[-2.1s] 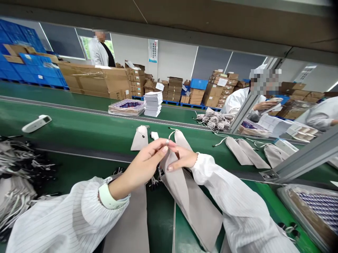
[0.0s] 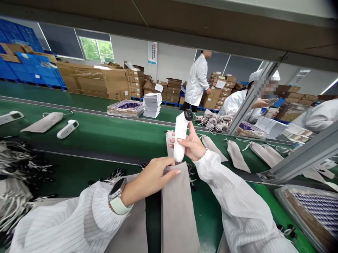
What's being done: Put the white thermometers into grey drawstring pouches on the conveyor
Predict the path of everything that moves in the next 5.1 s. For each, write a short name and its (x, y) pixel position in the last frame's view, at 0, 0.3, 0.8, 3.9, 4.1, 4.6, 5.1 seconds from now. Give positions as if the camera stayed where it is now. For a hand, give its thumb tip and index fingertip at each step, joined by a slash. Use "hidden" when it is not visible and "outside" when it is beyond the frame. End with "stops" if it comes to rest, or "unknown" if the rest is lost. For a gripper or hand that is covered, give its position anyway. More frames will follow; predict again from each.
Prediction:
white thermometer: (181, 136) (168, 143) hidden hidden hidden hidden hidden
grey drawstring pouch: (178, 211) (170, 204) (150, 206) (258, 153) stops
left hand: (179, 169)/(170, 174) (175, 160)/(171, 165) (169, 153)/(166, 157) unknown
right hand: (177, 141)/(188, 118) (173, 142)/(171, 135) (168, 144)/(162, 152) (165, 176)/(164, 164) (161, 170)/(162, 161) (163, 169)/(168, 161) (164, 168)/(168, 161)

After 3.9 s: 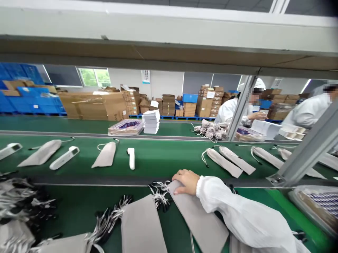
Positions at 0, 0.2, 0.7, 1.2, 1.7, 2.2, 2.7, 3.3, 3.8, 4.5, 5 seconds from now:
white thermometer: (131, 157) (131, 157) (131, 157) (131, 157) (131, 157) (131, 157) (177, 152) (181, 155) (177, 160) hidden hidden
grey drawstring pouch: (198, 216) (198, 216) (190, 219) (189, 219) (190, 224) (187, 209) (190, 201) (185, 207) (186, 202) (196, 177) (201, 152)
right hand: (176, 194)/(173, 180) (171, 188)/(170, 177) (173, 186)/(176, 177) (173, 184)/(177, 177) (175, 184)/(169, 170) (175, 157)/(176, 161) (175, 153)/(177, 144) (176, 149)/(177, 138) (171, 155)/(169, 160) (176, 180)/(168, 173) (197, 152)/(202, 145)

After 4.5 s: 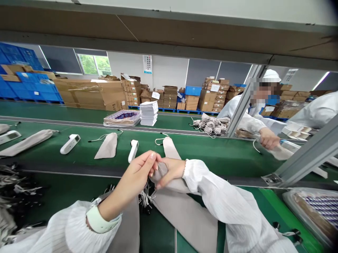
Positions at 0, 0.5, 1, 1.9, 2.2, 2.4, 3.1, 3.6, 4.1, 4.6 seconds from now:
white thermometer: (133, 150) (133, 150) (143, 151) (168, 149) (163, 154) (156, 158) hidden hidden hidden hidden
grey drawstring pouch: (172, 181) (194, 147) (222, 158) stops
grey drawstring pouch: (187, 218) (187, 218) (175, 216) (182, 219) (180, 219) (176, 213) (141, 205) (159, 198) (192, 156) (224, 161)
grey drawstring pouch: hidden hidden hidden hidden hidden hidden (176, 208) (176, 208) (176, 208) (175, 222)
left hand: (156, 152)/(162, 163) (185, 231)/(192, 215) (165, 192)/(171, 185) (162, 187)/(166, 187) (165, 187)/(165, 191) (167, 176)/(163, 181) (155, 157)/(153, 162) (155, 152)/(161, 158) (186, 239)/(192, 218) (168, 190)/(168, 193)
right hand: (162, 177)/(156, 168) (192, 147)/(198, 140) (144, 156)/(145, 148) (169, 144)/(173, 130) (165, 146)/(168, 134) (161, 151)/(162, 145) (164, 143)/(161, 155) (161, 177)/(154, 168) (192, 151)/(196, 142) (162, 157)/(159, 151)

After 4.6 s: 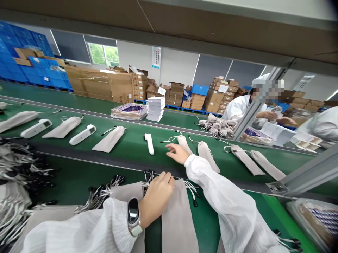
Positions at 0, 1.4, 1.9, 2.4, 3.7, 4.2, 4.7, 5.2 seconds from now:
white thermometer: (83, 134) (83, 134) (83, 134) (83, 134) (83, 134) (145, 141) (171, 150) hidden
grey drawstring pouch: (178, 218) (169, 209) (189, 189) (189, 151) (203, 162) stops
grey drawstring pouch: hidden hidden (209, 212) (185, 217) (173, 214) (172, 208) (172, 204) (154, 210)
left hand: (171, 186)/(171, 189) (165, 157)/(165, 161) (170, 155)/(168, 171) (178, 183)/(182, 178) (174, 172)/(170, 182) (173, 168)/(171, 177) (169, 161)/(167, 170) (166, 155)/(166, 162)
right hand: (166, 153)/(164, 147) (163, 149)/(165, 163) (183, 135)/(178, 144) (189, 139)/(193, 133) (159, 143)/(159, 141) (161, 141)/(162, 138) (170, 149)/(170, 137) (164, 152)/(164, 171)

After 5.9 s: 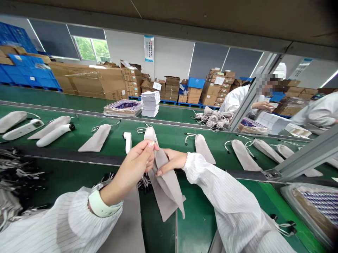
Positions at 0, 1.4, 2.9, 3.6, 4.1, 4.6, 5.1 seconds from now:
white thermometer: (127, 141) (127, 141) (167, 145) hidden hidden hidden hidden
grey drawstring pouch: (169, 179) (271, 158) stops
grey drawstring pouch: (164, 202) (171, 207) (176, 202) (152, 200) (176, 174) (195, 150) (201, 154)
grey drawstring pouch: hidden hidden hidden (120, 232) (120, 232) (118, 224) (164, 221)
stack of grey pouches: hidden hidden hidden (115, 233) (115, 233) (118, 228) (160, 227)
left hand: (155, 143)/(159, 151) (163, 175)/(160, 173) (169, 165)/(168, 172) (156, 150)/(157, 155) (156, 152)/(150, 167) (130, 186)/(129, 174) (174, 179)/(176, 176)
right hand: (161, 175)/(151, 164) (167, 173)/(167, 170) (169, 136)/(165, 132) (160, 141)/(159, 157) (182, 131)/(179, 135) (188, 134)/(191, 130) (163, 152)/(160, 143)

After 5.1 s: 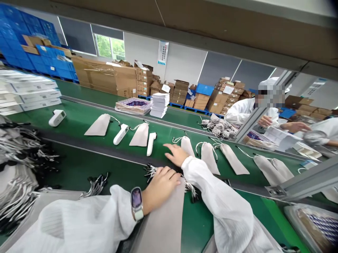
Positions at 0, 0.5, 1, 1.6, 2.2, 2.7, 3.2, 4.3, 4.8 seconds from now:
white thermometer: (151, 143) (164, 148) (188, 142) (192, 149) (189, 152) hidden hidden hidden hidden
grey drawstring pouch: (165, 219) (161, 218) (161, 219) (162, 223) (166, 214) (147, 207) (165, 183) (217, 168) hidden
left hand: (178, 181)/(179, 178) (168, 179)/(167, 179) (154, 184)/(162, 186) (153, 186)/(162, 188) (171, 174)/(165, 180) (165, 148)/(161, 154) (162, 155)/(150, 166) (163, 182)/(168, 180) (156, 182)/(162, 183)
right hand: (168, 153)/(166, 144) (164, 149)/(163, 140) (178, 136)/(181, 129) (180, 130)/(181, 131) (184, 129)/(181, 134) (172, 134)/(163, 153) (186, 131)/(186, 138) (205, 164)/(212, 159) unknown

